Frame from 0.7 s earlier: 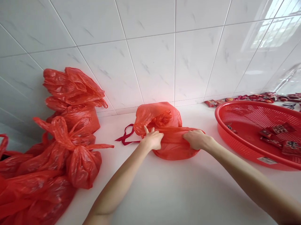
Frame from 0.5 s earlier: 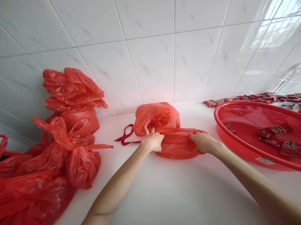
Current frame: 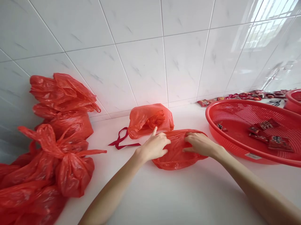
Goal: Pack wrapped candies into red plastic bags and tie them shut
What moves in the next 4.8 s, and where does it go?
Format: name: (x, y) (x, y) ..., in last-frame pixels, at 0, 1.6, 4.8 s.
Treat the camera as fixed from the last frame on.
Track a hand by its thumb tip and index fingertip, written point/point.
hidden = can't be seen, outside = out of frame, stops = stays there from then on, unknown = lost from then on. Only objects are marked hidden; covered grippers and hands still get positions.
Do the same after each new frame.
handful of red wrapped candies: (268, 134) (268, 134) (226, 114)
left hand: (164, 150)/(164, 153) (162, 157)/(162, 157) unknown
right hand: (185, 150)/(190, 149) (197, 152)/(196, 150) (220, 118)/(221, 117)

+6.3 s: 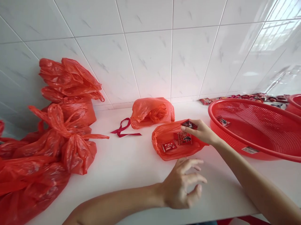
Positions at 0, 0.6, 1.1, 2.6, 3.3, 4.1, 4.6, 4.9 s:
handful of red wrapped candies: (184, 134) (186, 136) (178, 138) (178, 137) (181, 135) (177, 139) (175, 133) (173, 133)
left hand: (199, 185)/(205, 181) (186, 129)/(185, 128) (178, 134)/(174, 135) (179, 137)/(180, 144) (174, 130)/(179, 136) (169, 146)/(165, 149) (177, 133)/(178, 134) (174, 128)/(177, 133)
right hand: (180, 128)/(183, 132) (179, 141)/(186, 142) (181, 132)/(184, 136) (180, 132)/(180, 134) (187, 124)/(188, 128) (187, 140)/(177, 129) (174, 142)/(175, 140) (175, 138)/(176, 141)

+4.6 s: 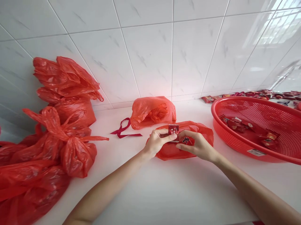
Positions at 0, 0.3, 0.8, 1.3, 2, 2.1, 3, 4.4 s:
handful of red wrapped candies: (177, 134) (175, 135) (175, 135) (179, 137) (175, 137) (174, 137) (176, 139) (177, 142)
left hand: (179, 135)/(180, 135) (176, 130)/(179, 135) (173, 129)/(169, 141) (176, 135)/(176, 132) (176, 134)/(177, 134) (176, 133)/(177, 136) (178, 144)/(177, 144) (163, 147)/(167, 131)
right hand: (176, 144)/(176, 142) (177, 140)/(178, 143) (180, 136)/(182, 139) (180, 135)/(179, 136) (179, 141)/(181, 140) (177, 144)/(179, 142) (178, 139)/(179, 141) (185, 133)/(181, 129)

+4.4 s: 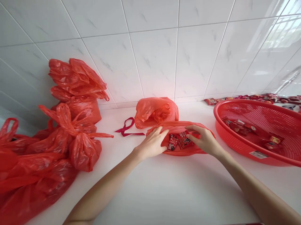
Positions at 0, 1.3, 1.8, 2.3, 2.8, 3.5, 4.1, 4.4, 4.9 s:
red plastic bag: (181, 139) (176, 130) (171, 129) (174, 129) (180, 127) (179, 119) (175, 121) (176, 125) (181, 128)
left hand: (165, 146)/(170, 131) (148, 133)/(145, 137) (146, 123)/(134, 123) (189, 92)/(184, 86) (202, 76)/(186, 89) (161, 87)/(152, 74) (165, 86)/(162, 93) (173, 86)/(167, 93) (183, 93)/(178, 90)
right hand: (187, 133)/(183, 129) (193, 119)/(186, 118) (198, 88)/(203, 90) (196, 85)/(198, 89) (193, 89)/(189, 86) (195, 82)/(195, 91) (188, 86)/(188, 95) (183, 90)/(180, 98) (175, 108)/(178, 109)

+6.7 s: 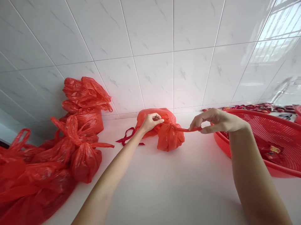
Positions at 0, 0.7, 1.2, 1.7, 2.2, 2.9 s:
red plastic bag: (170, 136) (178, 139) (175, 147) (170, 133) (177, 131) (168, 147)
left hand: (166, 119)/(160, 120) (188, 111)/(179, 121) (180, 101)/(166, 112) (170, 99)/(167, 95) (180, 127)/(178, 123) (159, 110)/(167, 120)
right hand: (200, 132)/(199, 132) (179, 116)/(177, 104) (163, 129)/(163, 131) (165, 119)/(165, 123) (171, 113)/(173, 119) (163, 129)/(169, 137)

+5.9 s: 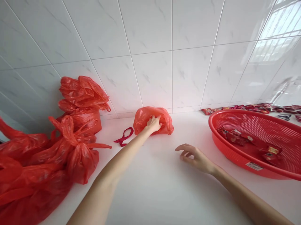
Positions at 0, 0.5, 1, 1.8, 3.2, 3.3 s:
red plastic bag stuffed with spare bags: (153, 121) (159, 115) (164, 124) (161, 122) stops
red plastic bag: (159, 122) (165, 117) (165, 125) (155, 129) (176, 143) (176, 143)
left hand: (160, 125)/(162, 119) (160, 115)/(163, 114) (165, 115)/(168, 112) (145, 113)/(149, 128) (159, 146)/(168, 137) (155, 145)/(166, 137)
right hand: (180, 157)/(175, 153) (176, 157)/(169, 139) (175, 150)/(177, 128) (182, 132)/(179, 138) (185, 140)/(188, 137) (188, 139)/(192, 136)

